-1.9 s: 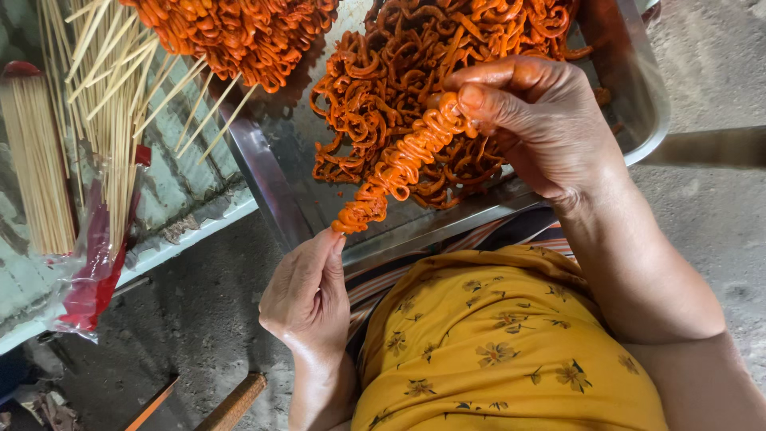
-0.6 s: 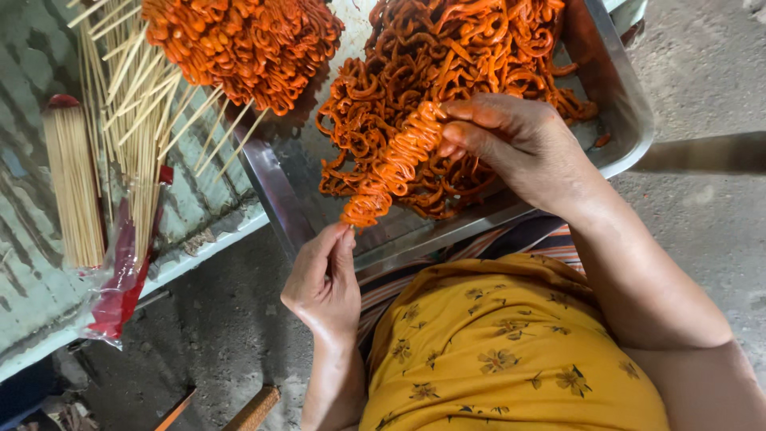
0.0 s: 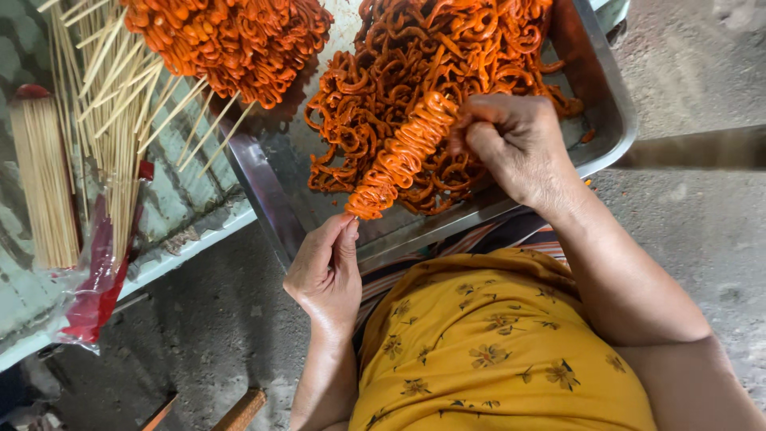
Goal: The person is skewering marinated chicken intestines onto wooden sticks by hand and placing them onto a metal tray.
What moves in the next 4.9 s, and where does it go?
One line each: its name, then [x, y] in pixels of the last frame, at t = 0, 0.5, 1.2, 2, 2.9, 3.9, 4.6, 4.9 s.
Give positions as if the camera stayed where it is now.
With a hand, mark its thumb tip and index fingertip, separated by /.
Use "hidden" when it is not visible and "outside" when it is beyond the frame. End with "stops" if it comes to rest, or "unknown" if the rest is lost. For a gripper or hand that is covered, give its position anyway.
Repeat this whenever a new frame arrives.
wooden skewer fully loaded with orange intestines: [401, 157] [397, 162] [405, 155] [410, 148] [421, 126] [419, 107] [399, 103] [209, 33]
left hand: [351, 223]/[342, 214] [352, 223]/[342, 216] [351, 221]/[344, 211] [361, 217]/[353, 206] [368, 199]/[362, 187] [359, 193]/[354, 183] [333, 195]/[327, 188] [181, 124]/[177, 120]
right hand: [478, 127]/[460, 140] [461, 120]/[455, 91] [471, 82]/[471, 62] [480, 73]/[463, 54] [469, 74]/[463, 46] [445, 79]/[452, 52] [435, 128]/[434, 89] [461, 150]/[448, 120]

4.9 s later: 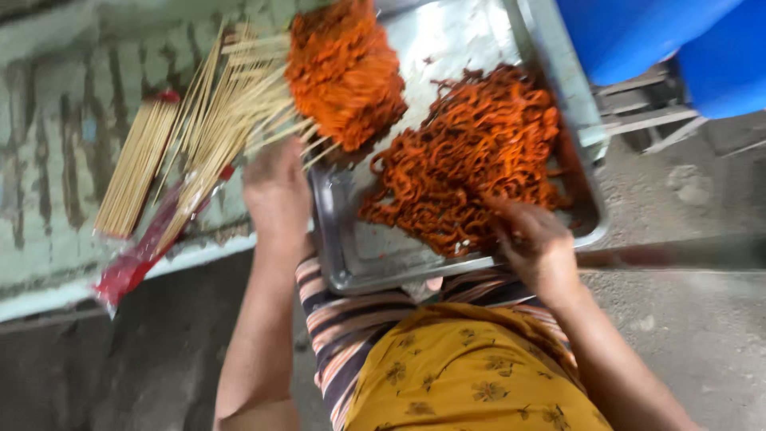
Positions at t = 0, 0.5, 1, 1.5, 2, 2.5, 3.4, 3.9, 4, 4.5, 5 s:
wooden skewer fully loaded with orange intestines: [349, 105] [359, 71] [359, 71] [359, 71] [359, 71] [359, 71] [359, 71] hidden hidden hidden hidden
thin wooden skewer: hidden hidden hidden hidden hidden hidden [166, 15] [372, 266] [389, 256] [402, 247] hidden
left hand: [294, 152]/[297, 147] [271, 162]/[267, 147] [246, 169]/[243, 163] [252, 150]/[251, 135] [242, 140]/[240, 127] [234, 106]/[235, 104] [174, 12]/outside [345, 230]/[355, 222] [380, 248]/[392, 241] [396, 263]/[401, 251] [420, 285]/[424, 282]
right hand: [492, 220]/[490, 195] [496, 209]/[499, 185] [497, 206]/[501, 185] [493, 203]/[495, 181] stops

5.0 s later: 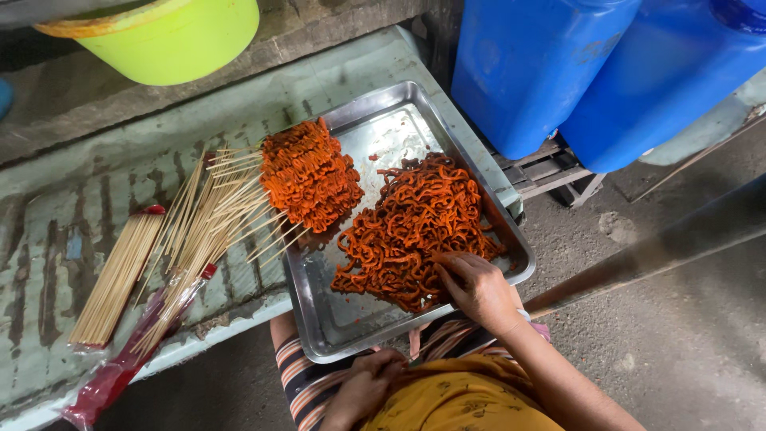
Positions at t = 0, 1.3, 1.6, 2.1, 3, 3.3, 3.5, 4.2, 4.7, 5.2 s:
thin wooden skewer: hidden [361, 319] [310, 309] [297, 335] [301, 347] [307, 347] [310, 347] [323, 337] [326, 342] [325, 343]
orange marinated intestine strand: hidden hidden hidden [395, 258] [401, 250] [405, 232] [405, 246] [414, 265] [420, 273] [414, 292]
left hand: [401, 366]/[404, 362] [345, 348]/[351, 336] [301, 338]/[304, 327] [289, 363]/[289, 354] [294, 374]/[294, 363] [300, 373]/[300, 364] [300, 374]/[303, 364] [312, 362]/[314, 351] stops
right hand: [437, 268]/[435, 253] [441, 259]/[440, 250] [432, 251]/[430, 241] [399, 262]/[397, 252] [425, 229]/[424, 233] [416, 195]/[417, 204] [407, 226]/[406, 229] [423, 280]/[418, 266] [423, 285]/[413, 266] [422, 294]/[410, 286]

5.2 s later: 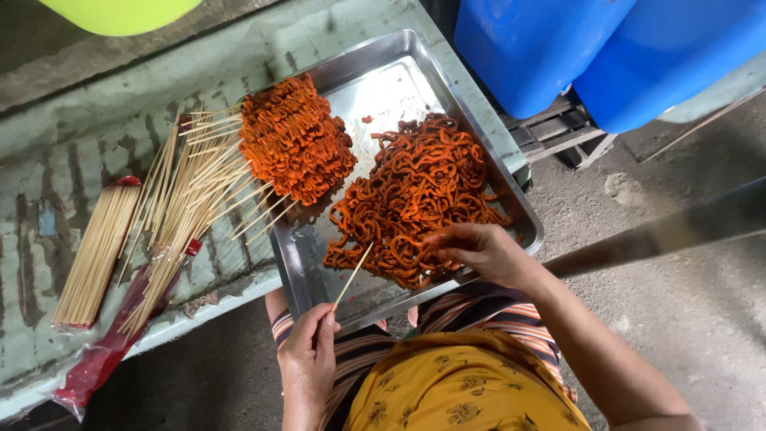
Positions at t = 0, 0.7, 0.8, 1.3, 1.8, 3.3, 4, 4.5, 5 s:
thin wooden skewer: [339, 299] [336, 300] [336, 301] [360, 290] [360, 295] [357, 295] [354, 302] [352, 303] [349, 298]
orange marinated intestine strand: [431, 248] [427, 254] [425, 254] [417, 249] [414, 242] [399, 251] [402, 245] [403, 247] [401, 241]
left hand: [330, 315]/[328, 305] [328, 317]/[328, 308] [328, 316]/[327, 306] [352, 307]/[347, 291] [356, 303]/[352, 290] [351, 308]/[345, 296] [350, 312]/[344, 301] [351, 310]/[346, 297] [347, 307]/[342, 294]
right hand: [440, 251]/[426, 241] [442, 258]/[424, 247] [439, 255]/[422, 247] [428, 243]/[420, 240] [422, 231]/[411, 235] [410, 267]/[406, 250] [422, 235]/[420, 226] [419, 241]/[414, 230] [421, 234]/[408, 228]

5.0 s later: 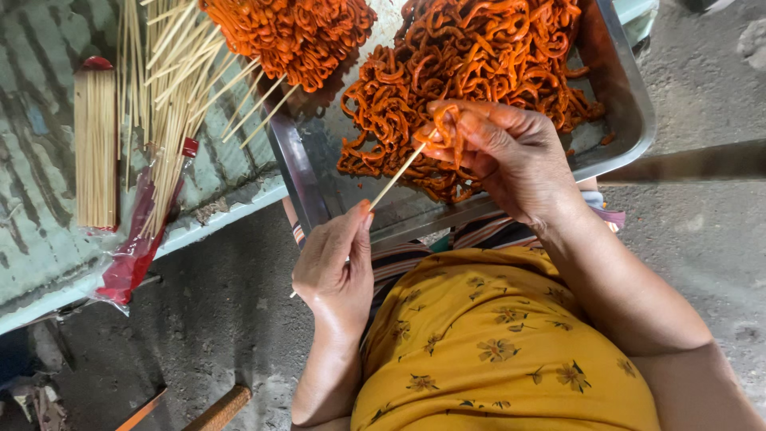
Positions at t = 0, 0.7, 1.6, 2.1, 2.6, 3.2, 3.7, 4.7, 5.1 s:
thin wooden skewer: [370, 208] [373, 209] [379, 203] [372, 208] [379, 207] [380, 213] [383, 211] stops
orange marinated intestine strand: [445, 129] [440, 133] [432, 142] [436, 143] [449, 138] [447, 142] stops
left hand: [368, 218]/[360, 205] [372, 216]/[368, 203] [374, 212]/[367, 200] [368, 218]/[361, 207] [378, 216]/[370, 203] [383, 226]/[375, 211] [380, 217]/[375, 207] stops
right hand: [476, 120]/[456, 109] [461, 138]/[459, 122] [443, 177]/[432, 137] [503, 115]/[504, 103] [480, 113]/[476, 98] [477, 126]/[472, 110] [474, 121]/[472, 104] [459, 147]/[452, 116] [469, 126]/[453, 119]

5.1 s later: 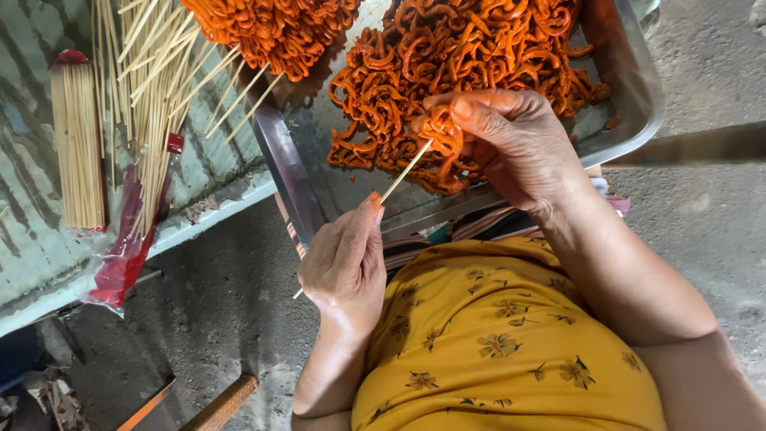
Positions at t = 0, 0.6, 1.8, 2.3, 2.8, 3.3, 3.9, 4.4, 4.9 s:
left hand: [379, 212]/[371, 197] [385, 212]/[377, 199] [383, 217]/[378, 204] [381, 220]/[378, 206] [375, 219]/[374, 207] [377, 221]/[374, 212] [377, 219]/[374, 207] stops
right hand: [466, 110]/[449, 102] [464, 121]/[449, 104] [478, 123]/[468, 104] [465, 143]/[456, 117] [493, 103]/[472, 84] [479, 120]/[468, 108] [468, 133]/[459, 113] [463, 137]/[456, 117] [489, 111]/[463, 84]

